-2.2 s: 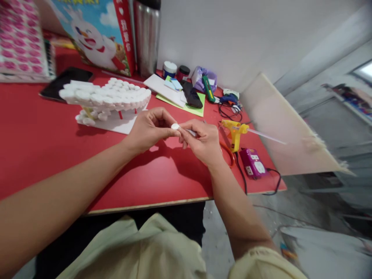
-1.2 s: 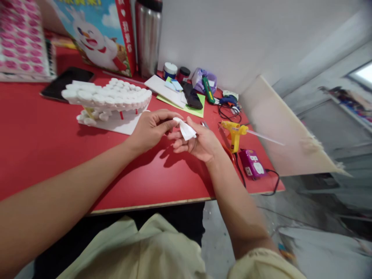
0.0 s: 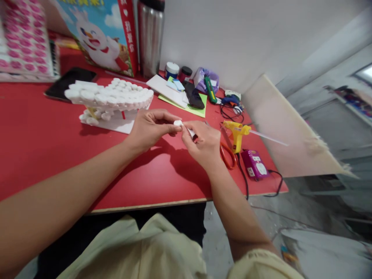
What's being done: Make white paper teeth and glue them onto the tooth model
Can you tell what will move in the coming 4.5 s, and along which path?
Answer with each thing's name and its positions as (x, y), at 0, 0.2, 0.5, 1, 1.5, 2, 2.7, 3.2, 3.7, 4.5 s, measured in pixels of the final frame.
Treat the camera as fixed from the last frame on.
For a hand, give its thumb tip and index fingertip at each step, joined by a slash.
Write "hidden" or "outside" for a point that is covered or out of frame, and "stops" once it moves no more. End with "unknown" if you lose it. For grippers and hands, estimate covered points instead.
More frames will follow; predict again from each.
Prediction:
left hand: (184, 126)/(180, 123) (186, 131)/(177, 127) (188, 132)/(179, 126) (185, 127)/(185, 128) (185, 128)/(184, 129) (181, 124)/(186, 125) (184, 124)/(184, 124) stops
right hand: (183, 128)/(178, 131) (183, 131)/(176, 133) (183, 128)/(176, 130) (180, 122)/(181, 132) (181, 127)/(183, 135) (187, 115)/(181, 124) (182, 124)/(180, 125) (183, 127)/(181, 130) (180, 128)/(178, 132) (183, 124)/(184, 130)

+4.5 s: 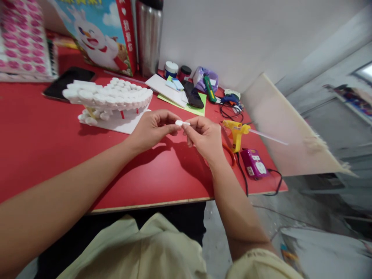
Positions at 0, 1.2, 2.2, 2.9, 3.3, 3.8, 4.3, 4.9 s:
left hand: (185, 127)/(181, 125) (180, 123)/(178, 126) (182, 131)/(185, 130) (182, 130)/(185, 130) (183, 124)/(182, 127) (185, 131)/(182, 132) (185, 134)/(181, 135) (184, 130)/(183, 129)
right hand: (182, 124)/(184, 129) (180, 129)/(182, 117) (187, 117)/(185, 132) (181, 129)/(185, 131) (182, 127)/(186, 124) (185, 125)/(187, 131) (182, 131)/(184, 130) (194, 124)/(193, 124)

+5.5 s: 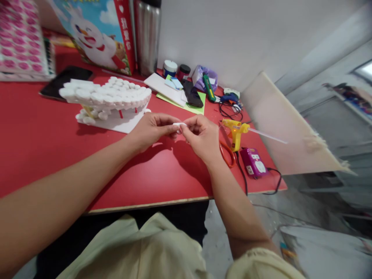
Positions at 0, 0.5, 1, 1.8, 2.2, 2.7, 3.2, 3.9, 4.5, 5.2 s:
small white paper tooth: (178, 125) (177, 124) (176, 129) (181, 127) (181, 127) (185, 130) (187, 138) (184, 129) (181, 126) (174, 116)
yellow hot glue gun: (236, 129) (236, 129) (236, 129) (236, 129) (236, 129) (236, 129) (236, 129) (236, 129) (235, 127) (204, 127)
left hand: (186, 128)/(183, 127) (186, 129)/(181, 125) (183, 133)/(176, 132) (186, 126)/(184, 129) (182, 127)/(184, 129) (188, 136)/(187, 133) (187, 139)/(189, 140) (187, 131)/(186, 133) (182, 125)/(182, 128) (178, 116)/(175, 117)
right hand: (181, 125)/(184, 129) (179, 125)/(180, 128) (177, 130)/(177, 132) (192, 116)/(191, 123) (211, 117)/(210, 127) (192, 133)/(191, 142) (187, 138)/(189, 143) (204, 136)/(201, 142) (227, 133)/(229, 138) (196, 134)/(193, 143)

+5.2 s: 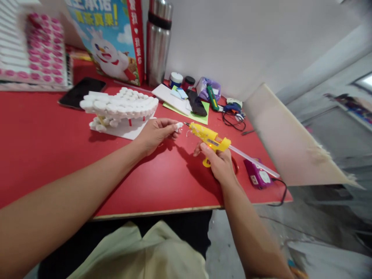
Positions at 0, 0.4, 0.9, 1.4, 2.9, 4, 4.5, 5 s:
yellow hot glue gun: (209, 138) (206, 140) (206, 141) (207, 141) (205, 142) (204, 143) (230, 135) (235, 136)
right hand: (201, 144)/(197, 152) (197, 145)/(198, 157) (196, 146)/(198, 158) (196, 146)/(200, 160) (195, 147)/(198, 158) (195, 147)/(198, 159) (219, 138)/(219, 141) (226, 135)/(223, 140)

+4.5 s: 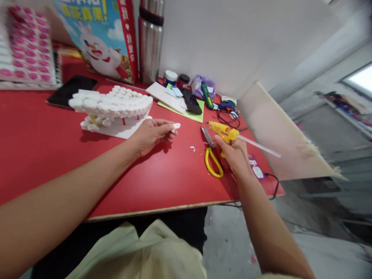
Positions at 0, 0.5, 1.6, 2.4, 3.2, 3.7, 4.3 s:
left hand: (179, 126)/(176, 129) (182, 128)/(179, 130) (182, 127)/(182, 128) (182, 126)/(178, 131) (182, 126)/(181, 128) (184, 129)/(179, 129) (183, 135)/(177, 134)
right hand: (215, 136)/(215, 139) (221, 133)/(219, 137) (224, 154)/(230, 145) (186, 131)/(184, 125) (185, 132)/(183, 125) (186, 133)/(179, 126) (186, 134)/(178, 131)

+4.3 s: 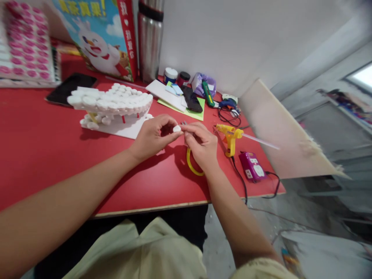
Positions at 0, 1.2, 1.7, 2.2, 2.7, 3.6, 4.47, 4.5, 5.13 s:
small white paper tooth: (177, 129) (178, 127) (179, 128) (181, 132) (180, 132) (183, 137) (181, 134) stops
left hand: (183, 133)/(177, 132) (183, 127)/(179, 125) (184, 129)/(180, 128) (184, 134)/(184, 131) (184, 135)/(183, 129) (187, 141)/(189, 130) (185, 138)/(183, 131) (186, 138)/(183, 131) (186, 134)/(184, 130)
right hand: (186, 132)/(178, 129) (188, 125)/(185, 130) (184, 131)/(180, 131) (185, 127)/(188, 134) (183, 130)/(187, 134) (187, 124)/(188, 135) (187, 127)/(187, 128) (187, 127)/(187, 129) (181, 133)/(181, 136)

